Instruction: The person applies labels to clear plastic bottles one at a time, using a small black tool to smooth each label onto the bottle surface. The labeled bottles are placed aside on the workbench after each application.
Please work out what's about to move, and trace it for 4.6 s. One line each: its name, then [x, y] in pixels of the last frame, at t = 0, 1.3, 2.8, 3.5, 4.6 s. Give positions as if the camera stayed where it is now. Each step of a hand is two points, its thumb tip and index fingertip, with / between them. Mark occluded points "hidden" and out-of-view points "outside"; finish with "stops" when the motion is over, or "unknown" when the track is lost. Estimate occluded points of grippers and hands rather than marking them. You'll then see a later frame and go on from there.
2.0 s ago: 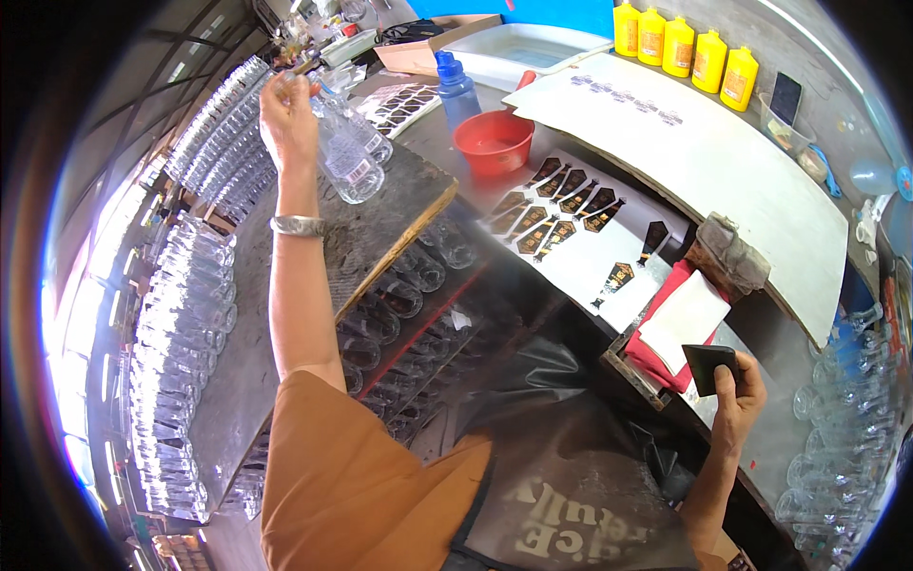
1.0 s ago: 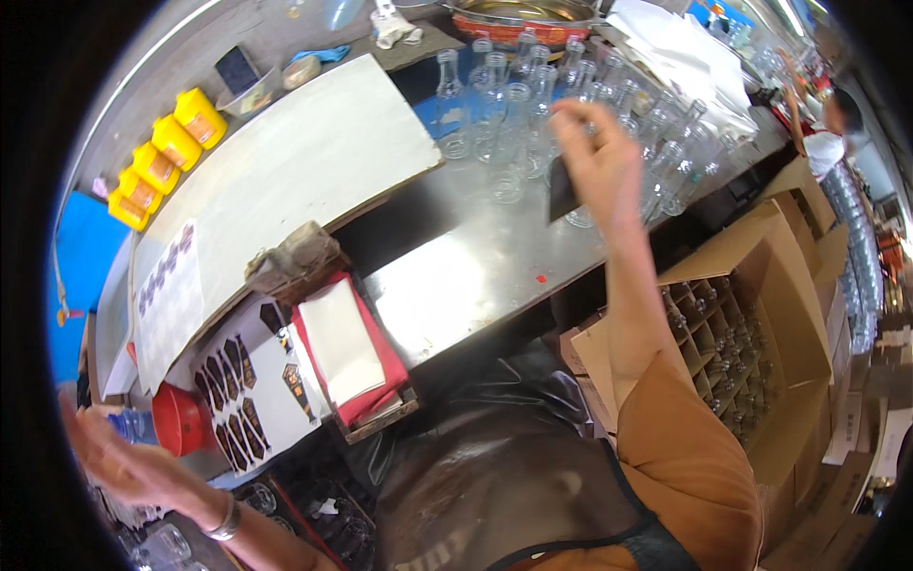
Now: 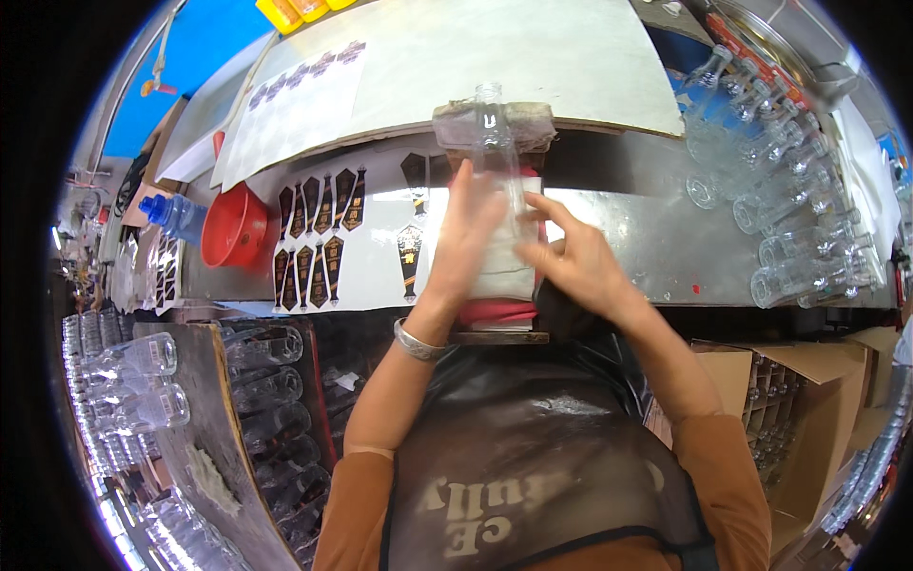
black squeegee: [556, 303] [567, 291] [563, 310] [568, 310] [571, 278]
clear bottle: [498, 168] [509, 190] stops
black tie-shaped label: [332, 263] [374, 281] [515, 228] [508, 202] [504, 203]
left hand: [494, 194]/[470, 163] [395, 315]/[374, 278] [505, 208]/[501, 155] [496, 229]/[461, 173] [495, 234]/[471, 189]
right hand: [524, 241]/[529, 194] [548, 286]/[549, 223] [524, 229]/[533, 203] [530, 232]/[533, 209] [551, 203]/[543, 201]

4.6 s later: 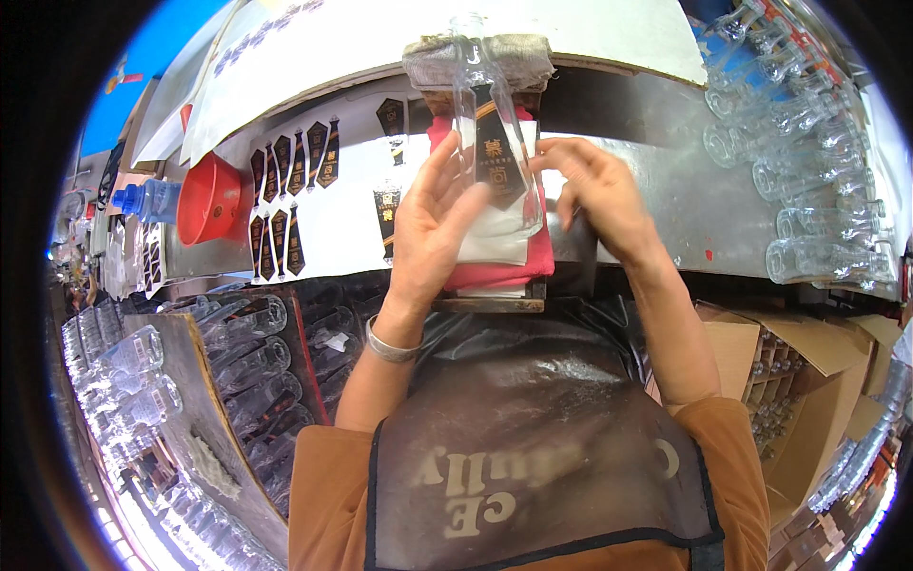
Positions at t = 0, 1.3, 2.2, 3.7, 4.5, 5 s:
black squeegee: [572, 237] [581, 172] [555, 144] [488, 228] [508, 40] [488, 193]
clear bottle: [492, 136] [501, 146] [507, 151] [485, 147] stops
black tie-shaped label: [494, 151] [500, 163] [505, 164] [491, 150] [500, 153] [499, 130]
left hand: [483, 187]/[455, 136] [473, 68]/[483, 106] [457, 77]/[499, 94] [508, 235]/[430, 151] [507, 235]/[425, 148] [513, 234]/[421, 147]
right hand: [550, 151]/[541, 148] [543, 89]/[532, 121] [482, 72]/[520, 120] [519, 240]/[493, 221] [519, 44]/[496, 13] [526, 208]/[504, 193]

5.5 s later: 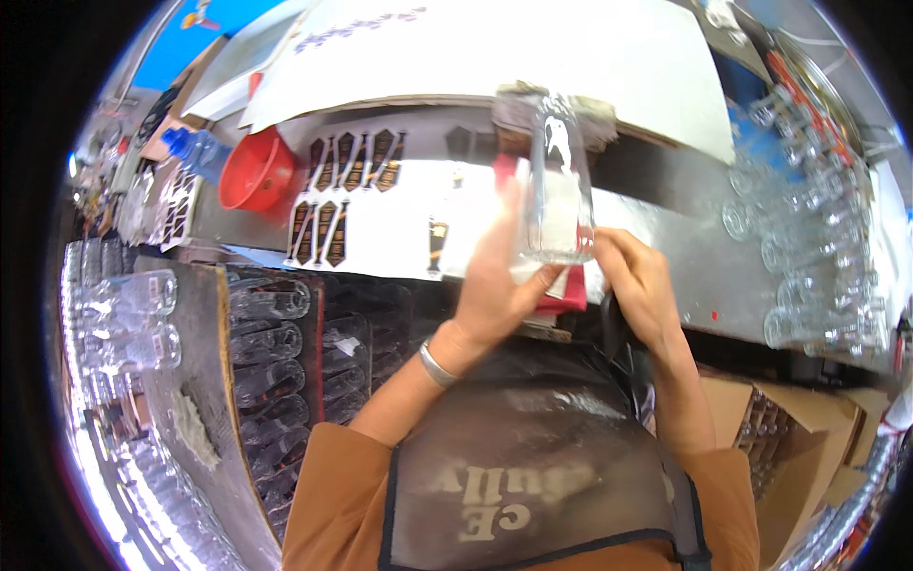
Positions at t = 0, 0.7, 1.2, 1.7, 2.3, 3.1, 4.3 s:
black squeegee: [613, 323] [636, 274] [647, 286] [640, 278] [632, 278] hidden hidden
clear barcode label: hidden outside outside outside [364, 6] [344, 69] [377, 87]
left hand: [563, 264]/[518, 184] [436, 37]/[410, 19] [285, 102]/[269, 107] [237, 141]/[239, 144] [405, 55]/[378, 45] [360, 105]/[356, 92] [382, 113]/[379, 99]
right hand: [596, 243]/[586, 231] [611, 262]/[616, 240] [627, 271]/[630, 252] [617, 268]/[620, 251] [615, 268]/[619, 251] [570, 276]/[590, 215] [565, 275]/[582, 209]

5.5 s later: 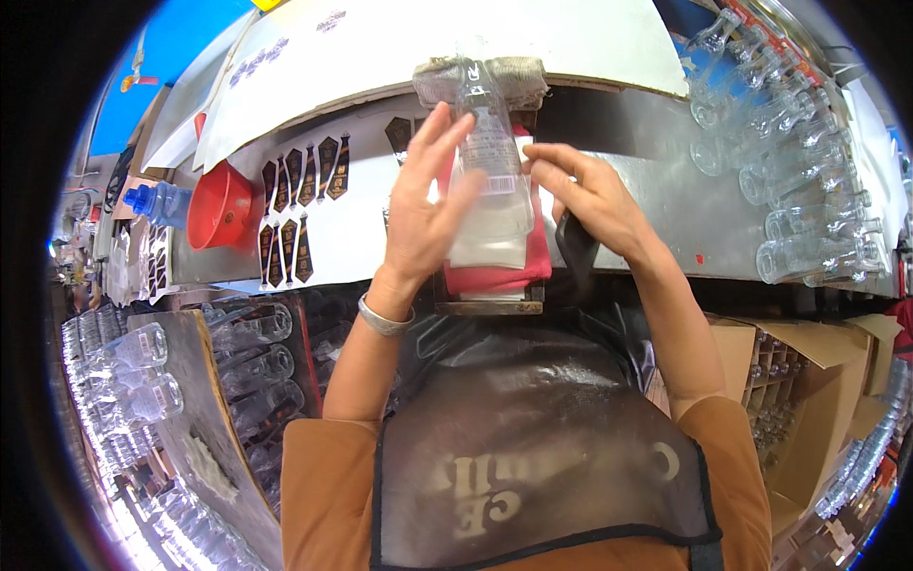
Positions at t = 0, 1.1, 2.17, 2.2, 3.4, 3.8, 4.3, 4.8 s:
black squeegee: [575, 246] [557, 238] [492, 173] [490, 190] [473, 124] [500, 247] [510, 59] [515, 248]
clear barcode label: [492, 150] [489, 161] [486, 163] [484, 159] [480, 166] [477, 166] [488, 163] [490, 166]
left hand: [480, 176]/[468, 121] [487, 182]/[474, 132] [464, 210]/[417, 147] [461, 210]/[415, 147] [504, 246]/[424, 155] [485, 245]/[460, 154] [497, 244]/[447, 153] [421, 148]/[383, 94]
right hand: [532, 175]/[526, 153] [513, 165]/[516, 146] [541, 181]/[517, 164] [534, 202]/[509, 188] [507, 155]/[481, 141] [539, 243]/[521, 228] [503, 93]/[498, 72] [523, 238]/[510, 215]

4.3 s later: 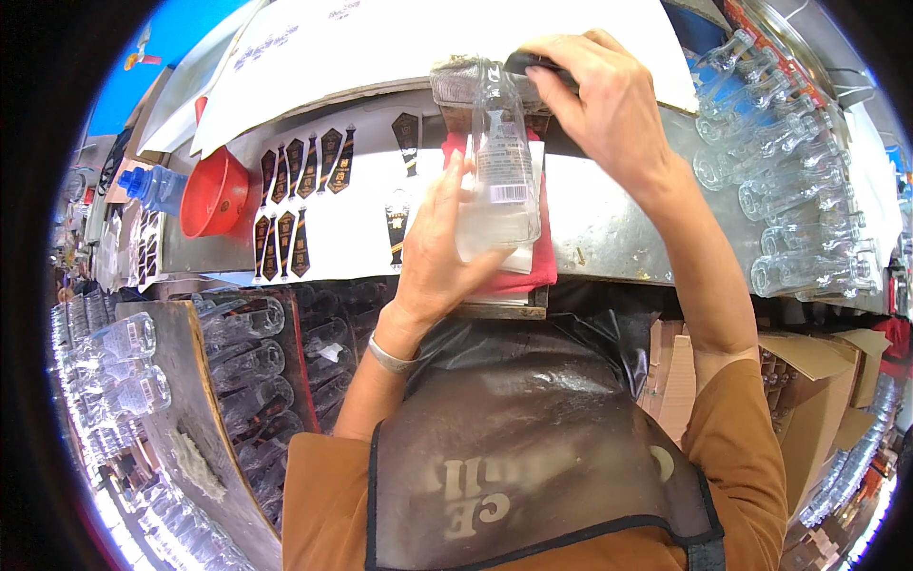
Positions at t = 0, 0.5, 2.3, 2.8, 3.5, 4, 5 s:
black squeegee: [534, 66] [525, 253] hidden [864, 345] [911, 310] hidden [661, 228]
clear bottle: [499, 160] [142, 364] stops
left hand: [503, 248]/[460, 154] [435, 147]/[400, 89] unknown
right hand: [524, 99]/[521, 78] [533, 244]/[523, 221] [899, 312]/[883, 304] [879, 334]/[872, 332] unknown

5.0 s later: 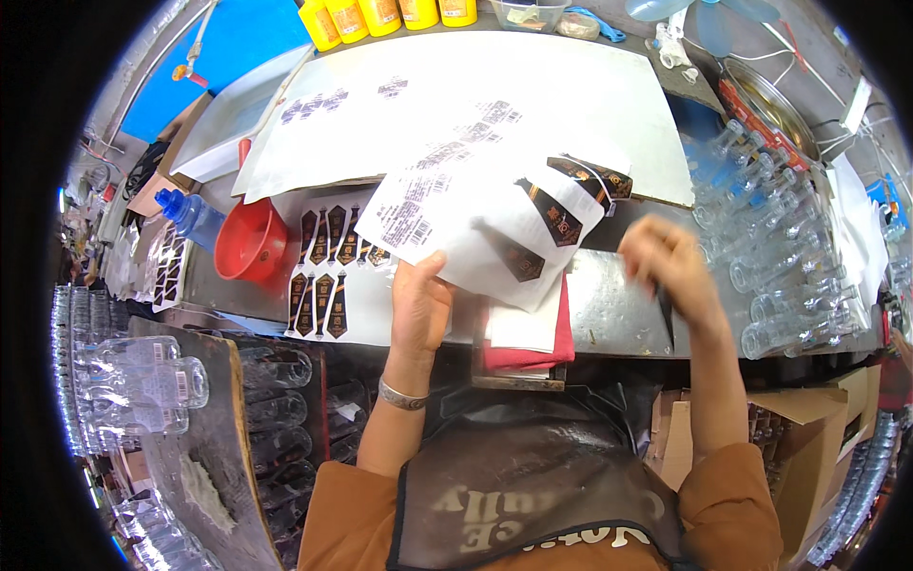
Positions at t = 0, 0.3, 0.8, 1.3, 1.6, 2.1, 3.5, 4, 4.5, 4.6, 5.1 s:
black squeegee: [666, 311] [659, 217] [647, 199] [524, 94] [437, 181] [506, 206] [594, 271] [604, 362] [617, 365] [616, 366] [609, 371]
clear bottle: hidden hidden hidden hidden hidden hidden [538, 227] [541, 250] stops
white sheet of labels: [482, 203] [488, 194] [473, 188] [343, 42] [337, 130] [331, 141] stops
black tie-shaped label: [376, 220] [376, 220] [376, 220] [376, 220] [376, 220] [376, 220] [376, 220] [376, 220] [387, 278] [390, 280] [374, 280]
black tie-shaped label: [387, 238] [387, 238] [387, 238] [387, 238] [387, 238] [387, 238] [387, 238] [387, 238] [403, 292] [407, 293] [402, 313]
left hand: [427, 248]/[430, 219] [427, 233]/[411, 197] [378, 201]/[368, 169] [257, 40]/[257, 28] [268, 134]/[260, 120] [270, 92]/[257, 86] [549, 260]/[516, 214] [440, 263]/[416, 234] [437, 342]/[413, 301] [434, 347]/[407, 300] [397, 344]/[394, 323]
right hand: [625, 246]/[619, 257] [640, 160]/[624, 187] [625, 149]/[629, 167] [483, 34]/[491, 41] [399, 157]/[403, 167] [444, 159]/[457, 178] [566, 202]/[575, 182] [599, 301]/[592, 281] [615, 306]/[606, 298] [613, 304]/[603, 296] [602, 315]/[595, 302]

